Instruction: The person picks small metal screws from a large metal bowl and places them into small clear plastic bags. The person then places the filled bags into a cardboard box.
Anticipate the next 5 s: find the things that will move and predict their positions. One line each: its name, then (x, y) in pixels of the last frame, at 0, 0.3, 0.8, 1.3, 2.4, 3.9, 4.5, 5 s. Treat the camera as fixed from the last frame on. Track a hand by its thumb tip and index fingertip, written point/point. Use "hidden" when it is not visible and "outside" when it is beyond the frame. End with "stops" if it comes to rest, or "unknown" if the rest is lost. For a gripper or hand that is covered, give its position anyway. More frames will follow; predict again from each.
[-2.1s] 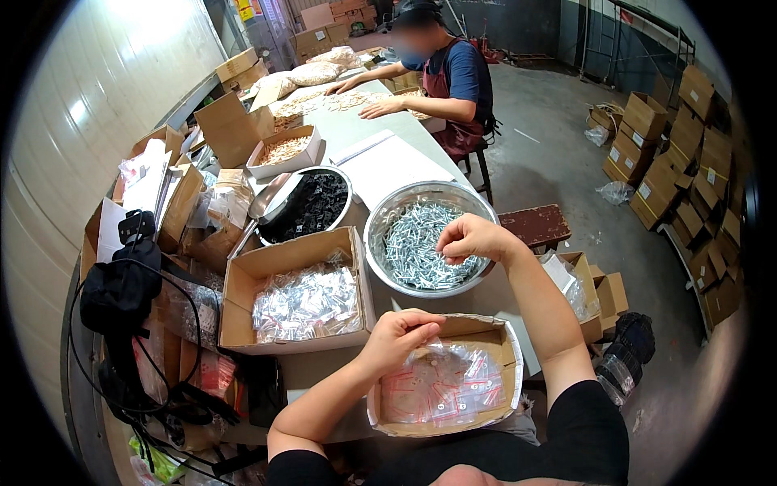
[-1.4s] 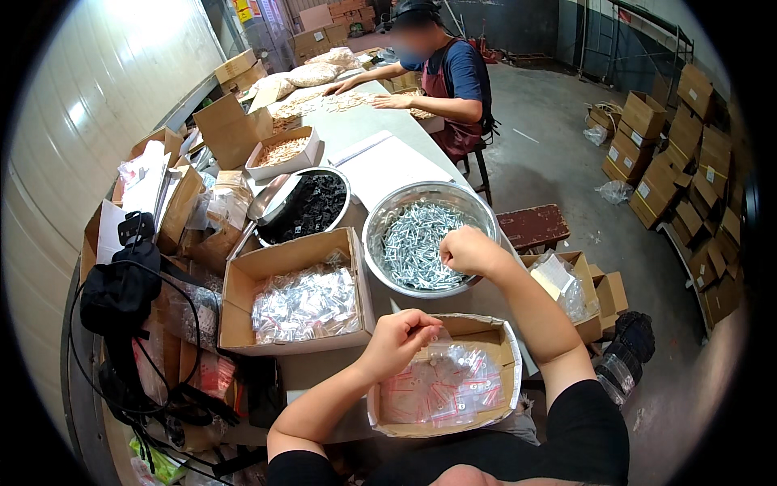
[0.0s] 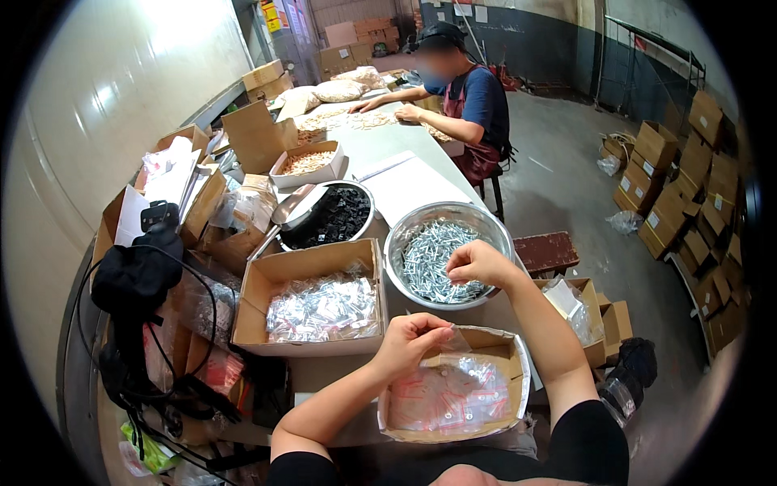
small clear plastic zip bag: (453, 341) (453, 336) (443, 341) (449, 337) (443, 340) (445, 345) (449, 337) (353, 282)
bunch of small silver screws: (452, 276) (461, 277) (462, 266) (461, 269) (443, 332) hidden hidden hidden
left hand: (447, 331)/(451, 329) (446, 324)/(450, 320) (446, 325)/(446, 328) (448, 322)/(453, 318) (461, 348)/(464, 332) (443, 337)/(457, 314) (445, 320)/(447, 326) (364, 283)/(358, 286)
right hand: (450, 277)/(449, 275) (458, 273)/(457, 272) (464, 267)/(461, 261) (463, 268)/(460, 261) (460, 330)/(450, 322) (452, 343)/(453, 335) (454, 331)/(455, 326) (462, 279)/(469, 276)

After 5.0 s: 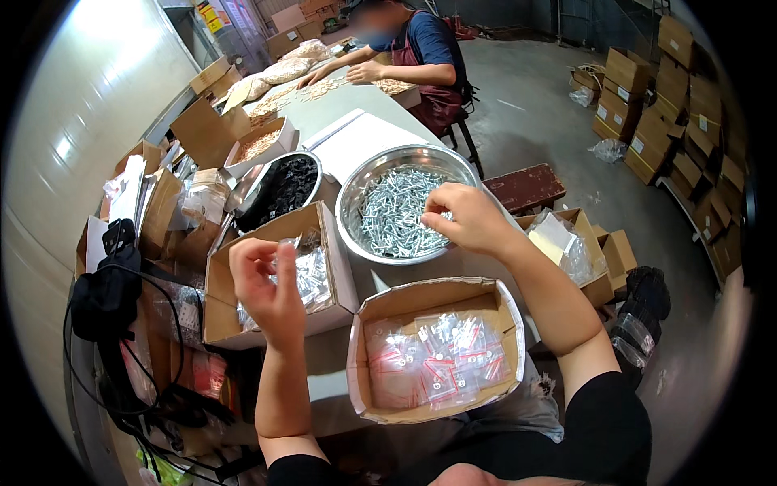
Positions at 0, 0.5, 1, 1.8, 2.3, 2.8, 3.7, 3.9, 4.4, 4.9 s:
small clear plastic zip bag: hidden hidden (425, 328) (426, 304) (421, 318) (416, 316) (416, 297) (416, 298) (415, 304) (418, 308)
bunch of small silver screws: hidden hidden (433, 246) (428, 225) (427, 227) (421, 237) (409, 284) (411, 285) (410, 296) hidden
left hand: (300, 250)/(294, 255) (425, 346)/(431, 340) (423, 316)/(424, 309) (423, 301)/(416, 305) (422, 304)/(417, 306) (420, 299)/(418, 301) (426, 299)/(430, 291) (423, 299)/(426, 293) (433, 313)/(430, 294) (429, 312)/(434, 292)
right hand: (422, 227)/(431, 222) (405, 257)/(424, 247) (427, 272)/(435, 252) (432, 226)/(426, 222) (429, 228)/(425, 224) (428, 234)/(423, 231) (424, 276)/(413, 274) (426, 276)/(417, 272) (426, 291)/(413, 283) (414, 297)/(400, 283)

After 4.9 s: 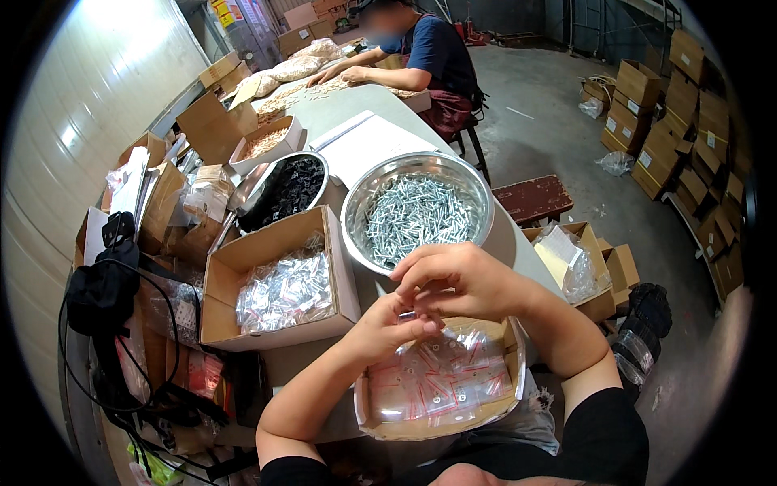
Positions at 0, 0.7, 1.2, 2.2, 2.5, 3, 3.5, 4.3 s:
small clear plastic zip bag: (424, 321) (423, 331) (410, 295) hidden hidden hidden hidden hidden
small clear plastic zip bag: hidden hidden hidden hidden hidden (445, 352) (446, 331) (422, 326)
bunch of small silver screws: hidden hidden hidden hidden hidden (442, 256) (441, 227) (441, 236)
left hand: (434, 325)/(439, 304) (418, 328)/(433, 314) (404, 288)/(400, 275) (418, 354)/(437, 340) (423, 370)/(438, 363) (428, 359)/(433, 350) (434, 323)/(439, 315) (424, 304)/(423, 311)
right hand: (420, 310)/(407, 295) (423, 327)/(414, 313) (419, 296)/(420, 282) (425, 279)/(446, 257) (443, 282)/(441, 261) (447, 262)/(438, 249) (445, 229)/(437, 222) (445, 232)/(438, 227)

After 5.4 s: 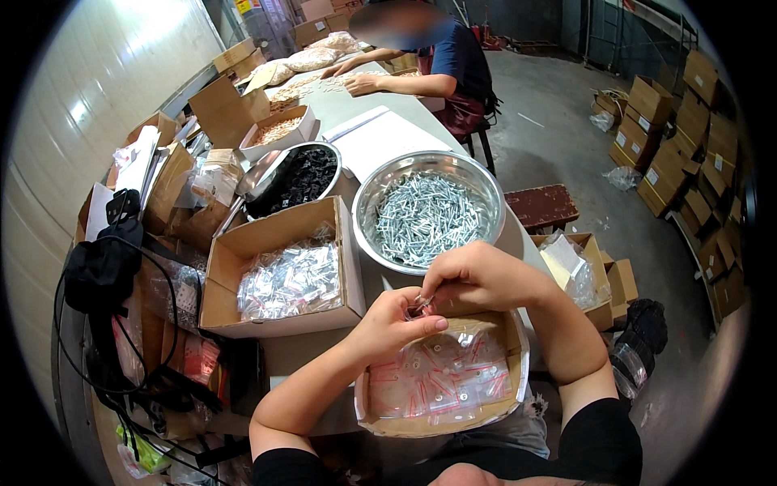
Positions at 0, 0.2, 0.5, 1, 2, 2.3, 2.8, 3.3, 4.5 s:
small clear plastic zip bag: (424, 312) (424, 319) (426, 323) (428, 320) (432, 306) (387, 284) hidden hidden hidden
bunch of small silver screws: (422, 304) (418, 314) (420, 320) hidden hidden hidden hidden hidden hidden
bunch of small silver screws: hidden hidden hidden hidden hidden hidden hidden (455, 260) (448, 233)
left hand: (444, 325)/(441, 311) (448, 328)/(446, 317) (441, 341)/(444, 326) (447, 333)/(450, 314) (421, 291)/(419, 297) (369, 269)/(371, 275) (428, 366)/(446, 354) (444, 338)/(446, 328) (442, 323)/(438, 319)
right hand: (443, 300)/(432, 295) (443, 319)/(438, 315) (442, 315)/(430, 312) (424, 309)/(415, 295) (433, 298)/(437, 286) (437, 279)/(443, 274) (428, 282)/(441, 259) (456, 277)/(445, 262) (452, 231)/(446, 222)

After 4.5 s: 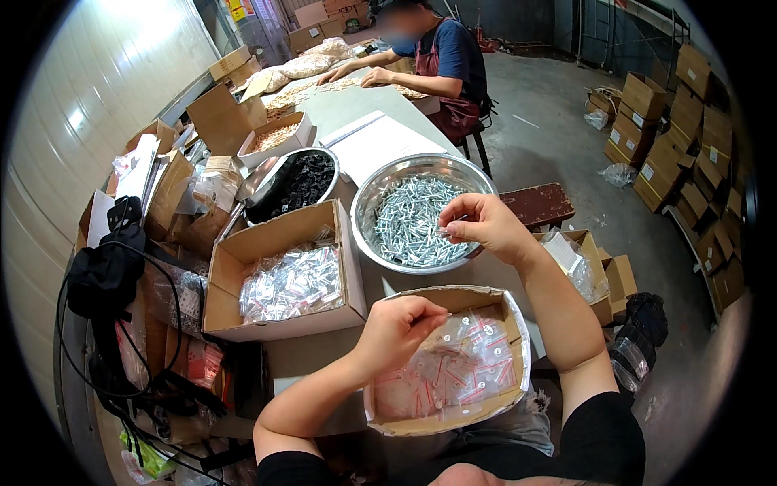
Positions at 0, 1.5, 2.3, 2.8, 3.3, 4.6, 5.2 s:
small clear plastic zip bag: (439, 332) (444, 334) (438, 332) (433, 330) (425, 293) hidden (472, 321)
bunch of small silver screws: (444, 232) (423, 314) hidden hidden hidden hidden hidden
left hand: (442, 320)/(437, 316) (440, 317)/(440, 308) (448, 335)/(448, 322) (443, 321)/(446, 307) (429, 290)/(425, 265) (429, 308)/(422, 269) (426, 309)/(418, 259)
right hand: (448, 230)/(443, 221) (438, 315)/(431, 308) (433, 322)/(421, 315) (423, 311)/(398, 302) (430, 300)/(432, 287) (529, 240)/(498, 282) (485, 326)/(483, 307)

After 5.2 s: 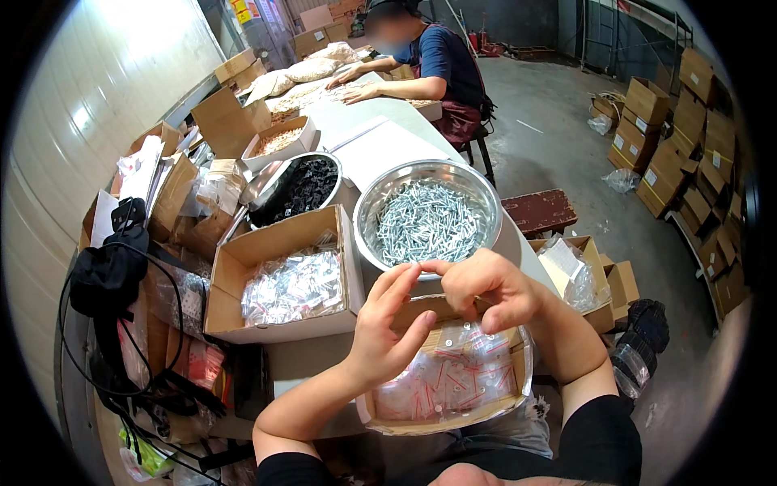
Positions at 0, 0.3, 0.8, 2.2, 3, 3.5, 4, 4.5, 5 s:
bunch of small silver screws: hidden hidden hidden hidden hidden hidden (450, 269) (445, 245) (455, 232)
left hand: (426, 315)/(419, 265) (437, 325)/(421, 260) (420, 321)/(416, 258) (402, 307)/(419, 274) (425, 362)/(442, 350) (435, 333)/(446, 326) (437, 320)/(447, 312) (433, 314)/(427, 319) (436, 312)/(446, 309)
right hand: (483, 333)/(483, 314) (489, 333)/(490, 312) (461, 356)/(487, 322) (531, 183)/(530, 168) (519, 180)/(525, 179) (430, 256)/(439, 251) (444, 292)/(446, 272) (450, 246)/(441, 241) (456, 233)/(450, 227)

